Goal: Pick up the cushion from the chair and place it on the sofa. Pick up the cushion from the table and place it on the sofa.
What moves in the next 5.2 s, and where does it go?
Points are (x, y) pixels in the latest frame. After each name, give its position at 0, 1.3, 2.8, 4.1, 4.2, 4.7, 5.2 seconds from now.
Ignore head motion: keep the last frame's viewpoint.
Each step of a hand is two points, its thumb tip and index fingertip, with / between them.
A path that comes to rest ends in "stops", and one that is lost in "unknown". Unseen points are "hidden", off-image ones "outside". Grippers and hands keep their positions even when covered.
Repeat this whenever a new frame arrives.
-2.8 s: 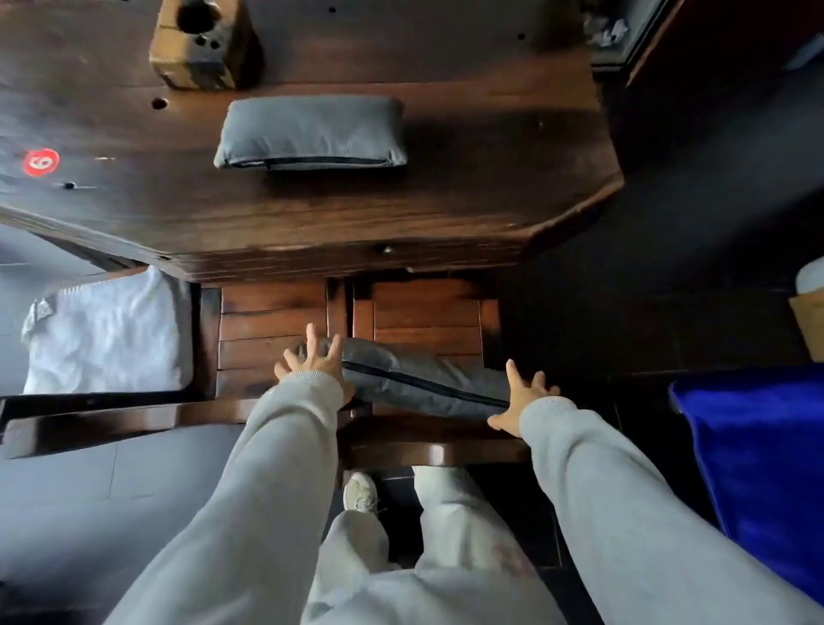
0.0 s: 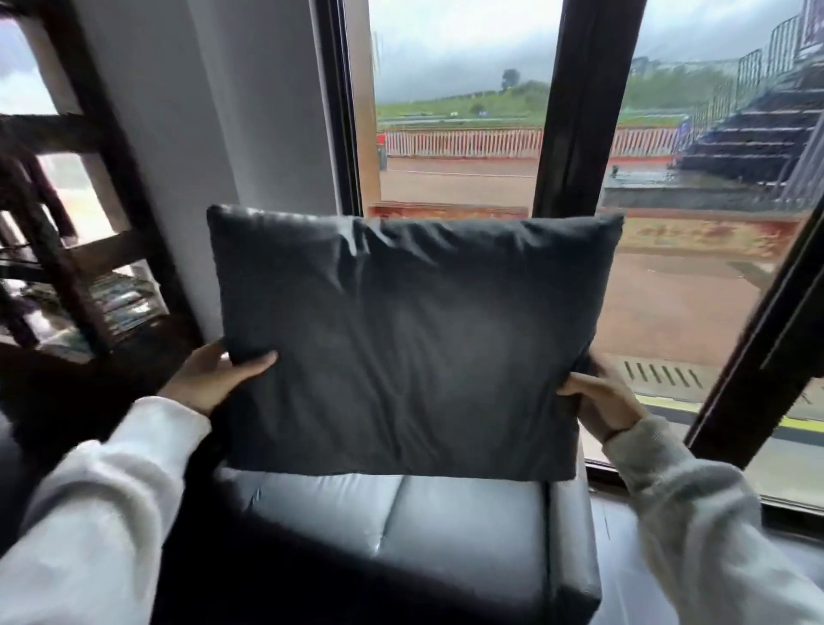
large dark gray cushion: (407, 345) (470, 356) (480, 378) hidden hidden hidden hidden
left hand: (269, 349)/(264, 334) (419, 343)/(410, 340) (428, 358)/(419, 343) unknown
right hand: (551, 393)/(543, 349) (523, 361)/(540, 356) (473, 368)/(484, 364) unknown

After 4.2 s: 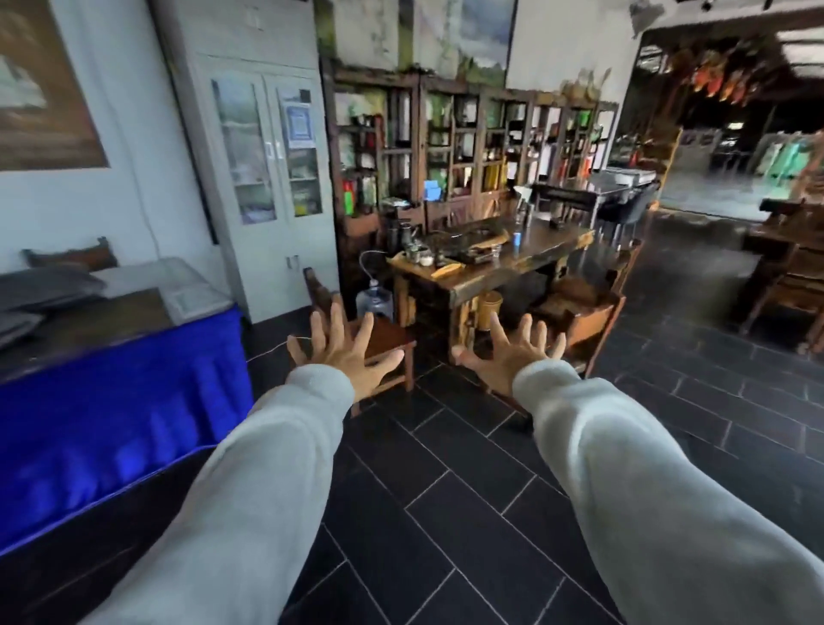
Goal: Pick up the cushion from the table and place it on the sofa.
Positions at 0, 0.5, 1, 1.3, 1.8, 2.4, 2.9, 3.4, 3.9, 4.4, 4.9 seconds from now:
large dark gray cushion: (45, 286) (45, 286) (45, 286) (45, 286) (45, 286) (45, 286) (45, 286) (7, 292) outside outside outside
left hand: (400, 351)/(367, 314) (272, 308)/(236, 290) (186, 266)/(154, 258) (169, 262)/(138, 255) (120, 249)/(90, 245) (10, 272)/outside outside outside outside outside outside
right hand: (453, 347)/(492, 310) (295, 306)/(318, 280) (212, 266)/(233, 249) (192, 262)/(209, 246) (142, 241)/(155, 230) (40, 271)/(48, 259) (47, 279)/(72, 271) (46, 273)/(67, 270) (28, 222)/(49, 233) outside outside

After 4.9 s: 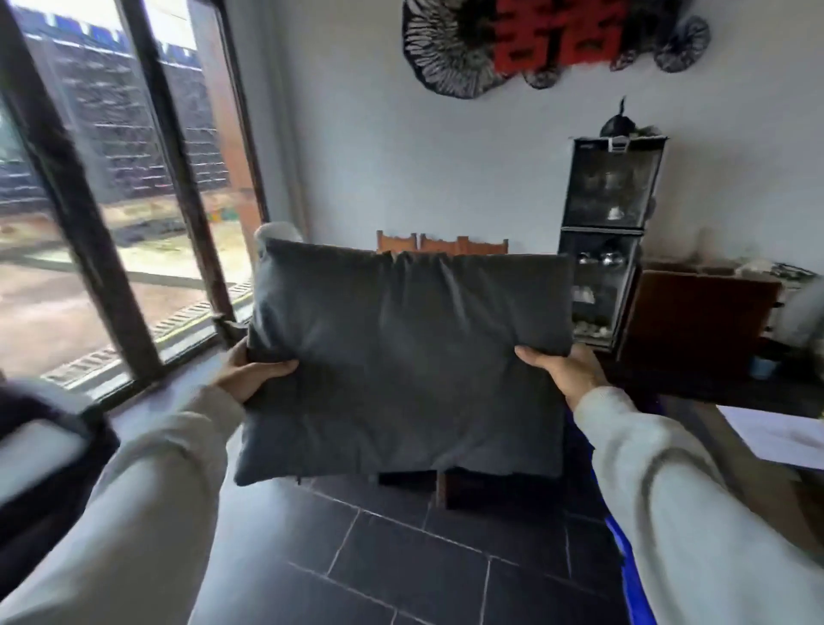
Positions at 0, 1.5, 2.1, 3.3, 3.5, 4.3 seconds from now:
large dark gray cushion: (409, 363) outside outside outside outside outside
left hand: (297, 374)/(289, 347) outside outside outside outside outside
right hand: (512, 354)/(524, 347) outside outside outside outside outside

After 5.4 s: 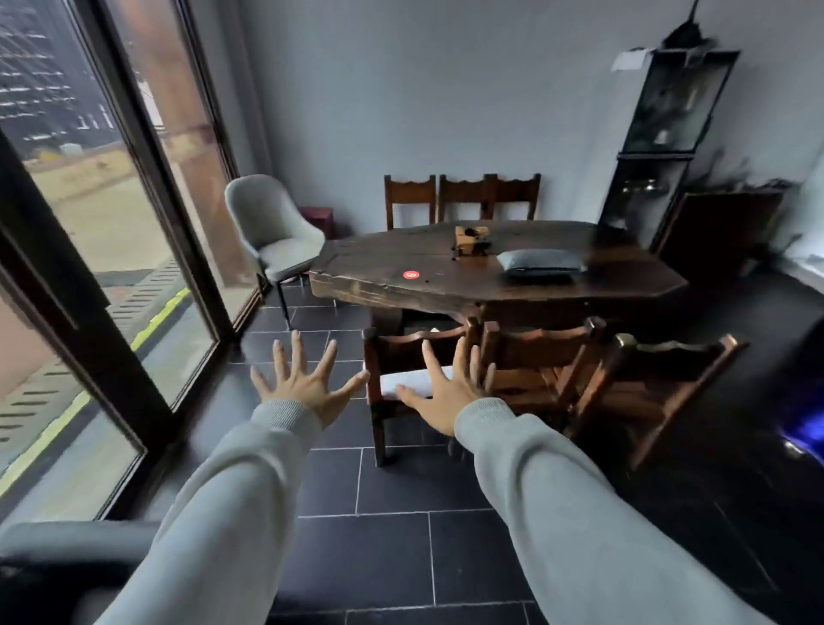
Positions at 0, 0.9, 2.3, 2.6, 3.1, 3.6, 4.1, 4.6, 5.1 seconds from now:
small gray oblong cushion: (541, 262) (541, 262) (538, 239) (511, 218) (432, 208) (319, 294) outside outside hidden
left hand: (367, 374)/(334, 340) (531, 253)/(514, 240) (511, 243)/(500, 239) (485, 218)/(473, 221) (409, 202)/(385, 199) (277, 312)/(230, 321) outside unknown
right hand: (397, 385)/(426, 341) (553, 255)/(572, 243) (570, 236)/(571, 246) (542, 207)/(544, 217) (464, 185)/(463, 197) (367, 224)/(351, 239) (69, 475)/(74, 477) outside unknown

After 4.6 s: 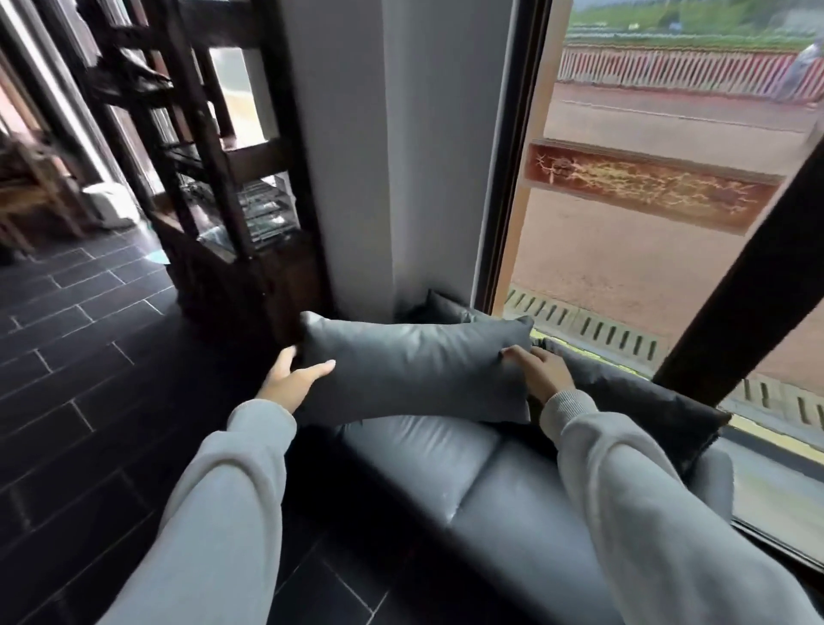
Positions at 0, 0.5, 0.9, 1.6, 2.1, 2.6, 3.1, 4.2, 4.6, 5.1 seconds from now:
small gray oblong cushion: (415, 370) (374, 319) (379, 332) (383, 379) (381, 386) stops
left hand: (335, 362)/(311, 344) (323, 319)/(307, 316) (338, 345)/(323, 344) (356, 405)/(356, 408) (359, 403)/(343, 411) (328, 405)/(303, 406) outside unknown
right hand: (500, 351)/(505, 364) (425, 289)/(452, 303) (414, 304)/(426, 312) (402, 349)/(408, 343) (403, 359)/(409, 356) (367, 374)/(377, 352) outside unknown

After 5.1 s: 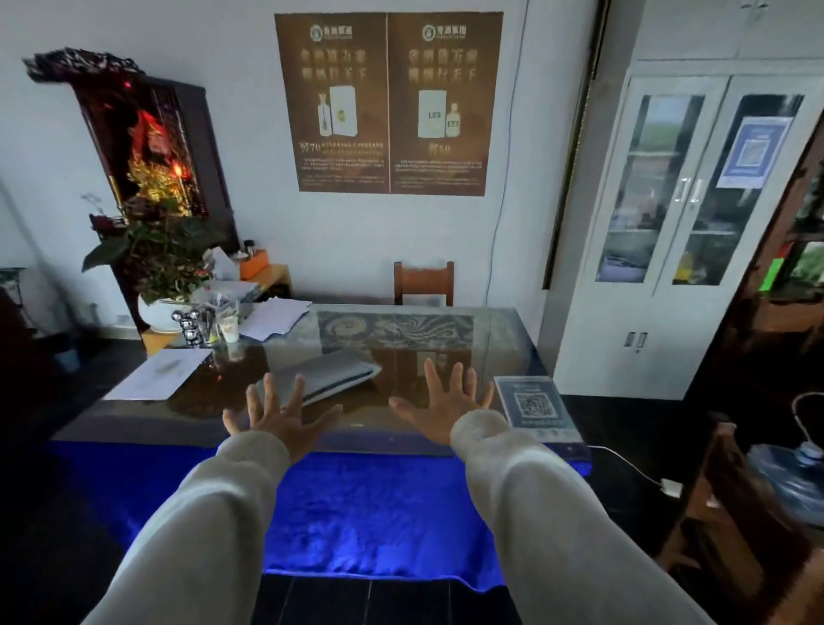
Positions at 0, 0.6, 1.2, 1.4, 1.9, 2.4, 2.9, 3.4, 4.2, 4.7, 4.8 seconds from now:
small gray oblong cushion: (319, 378) (319, 378) (277, 339) (232, 323) outside hidden hidden hidden hidden hidden hidden
left hand: (340, 407)/(302, 373) (286, 368)/(257, 361) (246, 344)/(222, 365) (196, 323)/(170, 350) outside unknown
right hand: (391, 397)/(430, 358) (344, 338)/(367, 323) (293, 310)/(312, 310) (251, 298)/(271, 294) outside unknown

